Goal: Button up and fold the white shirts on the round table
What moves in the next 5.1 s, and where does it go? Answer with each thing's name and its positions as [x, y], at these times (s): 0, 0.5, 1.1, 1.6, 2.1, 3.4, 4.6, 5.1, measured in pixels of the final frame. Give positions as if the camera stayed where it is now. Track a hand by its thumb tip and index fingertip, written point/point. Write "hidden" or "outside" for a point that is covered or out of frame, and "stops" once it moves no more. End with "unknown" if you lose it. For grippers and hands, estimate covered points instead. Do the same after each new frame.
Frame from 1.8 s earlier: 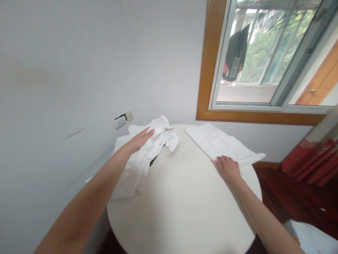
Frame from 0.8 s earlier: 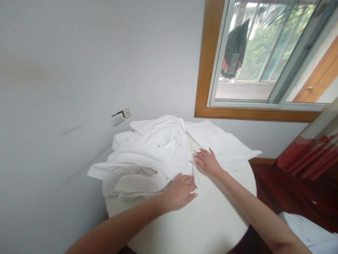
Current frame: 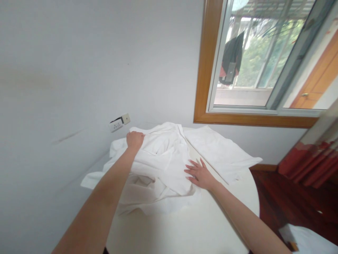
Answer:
white long-sleeved shirt: [157, 166] [163, 170] [169, 184] [174, 189] [171, 189] [179, 191] stops
left hand: [145, 134]/[142, 136] [171, 160]/[177, 156] [202, 198]/[204, 194] [161, 156]/[159, 144] [144, 156]/[151, 148] [169, 160]/[172, 160] [182, 155]/[187, 148] [188, 161]/[186, 163]
right hand: [188, 178]/[185, 172] [197, 167]/[195, 166] [198, 166]/[198, 165] [199, 167]/[199, 166] [203, 169]/[198, 159] [205, 163]/[207, 160] [197, 170]/[193, 173] [210, 161]/[205, 153]

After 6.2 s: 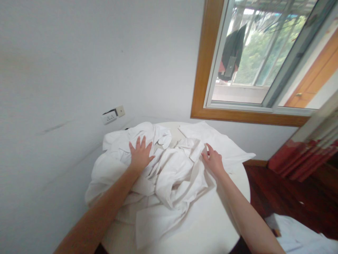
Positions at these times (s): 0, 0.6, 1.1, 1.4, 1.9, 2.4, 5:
white long-sleeved shirt: [170, 180] [166, 180] [168, 178] [167, 178] [171, 178] [183, 193] [176, 190]
left hand: [156, 154]/[153, 143] [134, 151]/[147, 145] [142, 156]/[150, 149] [143, 164]/[148, 154] [146, 181]/[153, 176] [182, 193]/[188, 183] unknown
right hand: [203, 153]/[207, 145] [203, 160]/[195, 146] [202, 155]/[199, 152] [184, 198]/[174, 181] [202, 185]/[193, 186] [229, 178]/[222, 180] [192, 162]/[193, 153]

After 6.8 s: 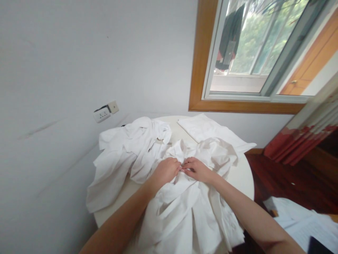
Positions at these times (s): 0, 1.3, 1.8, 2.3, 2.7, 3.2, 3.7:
white long-sleeved shirt: [185, 195] [182, 191] [181, 191] [182, 187] [186, 181] [185, 173] [183, 169]
left hand: [180, 167]/[181, 169] [165, 147]/[164, 144] [165, 148]/[164, 146] [163, 146]/[161, 146] [169, 148]/[160, 153] [161, 140]/[156, 142] unknown
right hand: [183, 171]/[180, 173] [188, 163]/[183, 165] [189, 145]/[191, 145] [195, 136]/[195, 137] [211, 124]/[215, 123] [216, 118]/[220, 118] [215, 116]/[213, 119]

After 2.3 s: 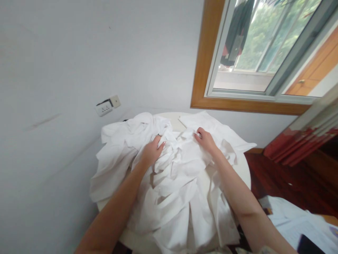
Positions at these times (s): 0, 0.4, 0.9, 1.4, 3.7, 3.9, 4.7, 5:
white long-sleeved shirt: [181, 183] [185, 178] [184, 170] [182, 166] [184, 162] [185, 166] [187, 171] [189, 170]
left hand: [164, 143]/[162, 143] [169, 145]/[160, 150] [162, 137]/[156, 139] unknown
right hand: [195, 135]/[196, 135] [213, 123]/[216, 123] [218, 118]/[221, 117] [217, 116]/[214, 118] [223, 122]/[223, 116] [205, 130]/[205, 122] [199, 151]/[193, 148] [210, 165]/[208, 163]

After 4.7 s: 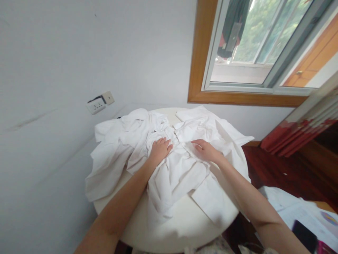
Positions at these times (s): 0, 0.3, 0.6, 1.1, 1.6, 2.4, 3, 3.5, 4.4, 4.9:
white long-sleeved shirt: [185, 166] [187, 165] [188, 166] [186, 165] [188, 167] [187, 165] [187, 165] [188, 164] [194, 166] [194, 172]
left hand: [171, 146]/[171, 141] [171, 146]/[170, 142] [171, 146]/[170, 142] [172, 141]/[173, 144] [181, 148]/[180, 153] [175, 140]/[177, 142] [173, 138]/[174, 143] [174, 140]/[176, 143] [178, 145]/[178, 140] [182, 151]/[185, 141]
right hand: [196, 146]/[191, 144] [207, 160]/[206, 158] [197, 160]/[194, 152] [189, 157]/[184, 153] [197, 159]/[192, 155] [211, 161]/[209, 157] [201, 140]/[200, 148] [215, 154]/[209, 158] [244, 166]/[242, 164] [201, 163]/[193, 158]

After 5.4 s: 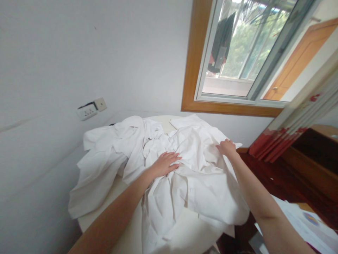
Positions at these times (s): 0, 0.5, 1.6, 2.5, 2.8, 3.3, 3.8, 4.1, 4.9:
white long-sleeved shirt: [189, 178] [191, 176] [179, 177] [177, 176] [178, 177] [179, 178] [179, 179] [179, 177] [178, 173]
left hand: [179, 166]/[183, 159] [179, 166]/[183, 159] [156, 142]/[150, 143] [156, 135]/[158, 133] [168, 134]/[163, 136] [181, 140]/[180, 143] [179, 137]/[175, 138] [176, 134]/[170, 133] [160, 121]/[158, 120]
right hand: [218, 145]/[221, 145] [229, 127]/[232, 128] [185, 147]/[184, 144] [186, 148]/[183, 141] [185, 150]/[179, 145] [184, 150]/[178, 145] [184, 150]/[178, 146] [184, 148]/[180, 144] [178, 148]/[175, 141]

